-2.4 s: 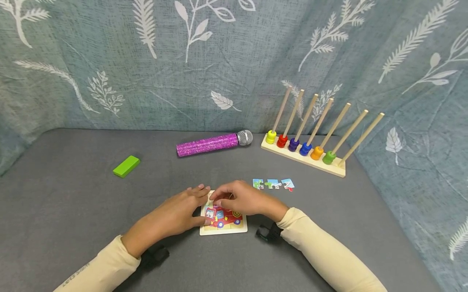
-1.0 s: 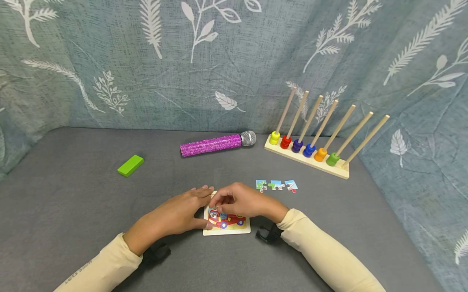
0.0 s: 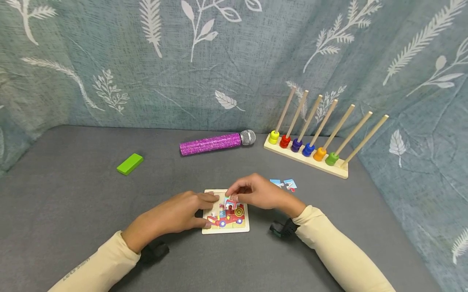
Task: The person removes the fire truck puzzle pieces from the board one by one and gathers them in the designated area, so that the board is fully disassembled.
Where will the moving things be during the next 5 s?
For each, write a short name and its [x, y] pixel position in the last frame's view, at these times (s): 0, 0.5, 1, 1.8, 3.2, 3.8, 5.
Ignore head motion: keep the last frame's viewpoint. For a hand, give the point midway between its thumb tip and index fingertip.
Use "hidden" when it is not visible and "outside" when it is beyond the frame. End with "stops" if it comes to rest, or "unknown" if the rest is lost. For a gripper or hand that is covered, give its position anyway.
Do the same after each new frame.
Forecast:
puzzle piece with truck windshield: [230, 204] [241, 198] [256, 193] [263, 197] [262, 201] [262, 201] hidden
right hand: [221, 196] [232, 189] [246, 186] [252, 191] [251, 189] [242, 192] [222, 197]

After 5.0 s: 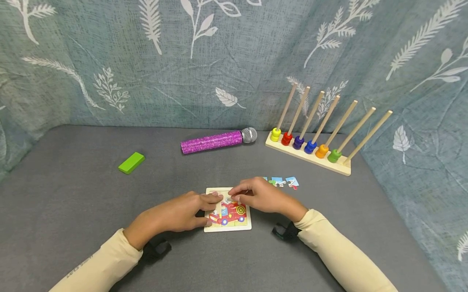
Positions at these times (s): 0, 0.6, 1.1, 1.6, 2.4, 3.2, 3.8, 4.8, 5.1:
puzzle piece with truck cab side: [227, 208] [228, 207] [228, 206] [228, 207] [229, 207] [229, 209] [238, 203] [266, 192] [272, 193]
right hand: [224, 195] [221, 197] [221, 196] [221, 195] [218, 198] [219, 202] [228, 193] [254, 183] [261, 183]

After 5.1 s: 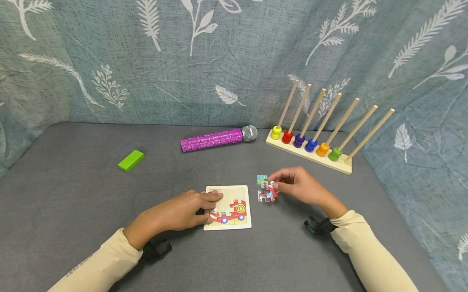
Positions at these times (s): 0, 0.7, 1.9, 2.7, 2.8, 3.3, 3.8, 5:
puzzle piece with truck cab side: [271, 192] [280, 195] [279, 200] stops
left hand: [208, 211] [208, 211] [208, 213] [214, 220] stops
right hand: [261, 182] [268, 187] [269, 184] [256, 186] [255, 187] [246, 191] [239, 193] [230, 195]

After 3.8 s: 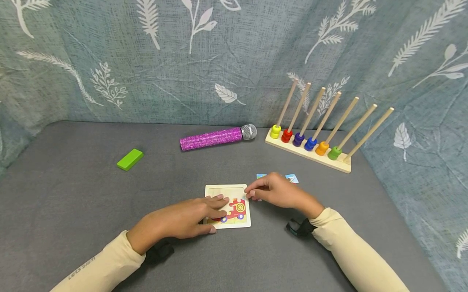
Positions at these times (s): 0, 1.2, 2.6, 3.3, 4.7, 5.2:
puzzle piece with yellow hose reel: [239, 205] [239, 205] [238, 206] [241, 203] [274, 194] [284, 192]
right hand: [238, 192] [229, 193] [227, 201] [231, 198] [262, 189] [270, 186]

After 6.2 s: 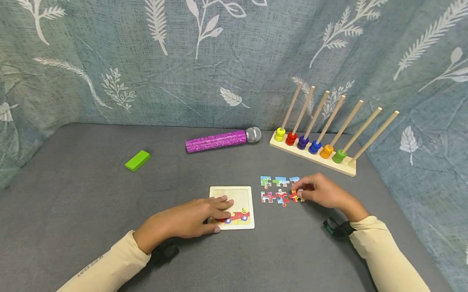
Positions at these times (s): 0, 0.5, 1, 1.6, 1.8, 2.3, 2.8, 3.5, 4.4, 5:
left hand: [217, 219] [217, 220] [217, 220] [214, 212] [209, 208] stops
right hand: [284, 190] [286, 189] [278, 186] [259, 194] [254, 197] [237, 200] [224, 201] [216, 206] [213, 207] [212, 207]

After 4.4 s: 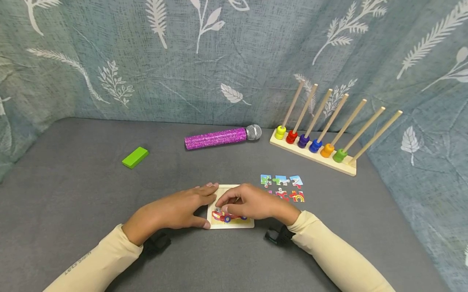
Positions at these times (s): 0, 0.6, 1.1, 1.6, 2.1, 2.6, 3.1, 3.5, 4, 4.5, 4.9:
puzzle piece with truck front bumper: [217, 217] [217, 216] [217, 215] [217, 216] [217, 217] [225, 219] [234, 219] [245, 216] [256, 209] [265, 205] [267, 207]
right hand: [212, 206] [211, 206] [208, 206] [208, 208] [208, 211] [214, 208] [224, 209] [233, 206] [245, 201] [253, 197] [255, 199]

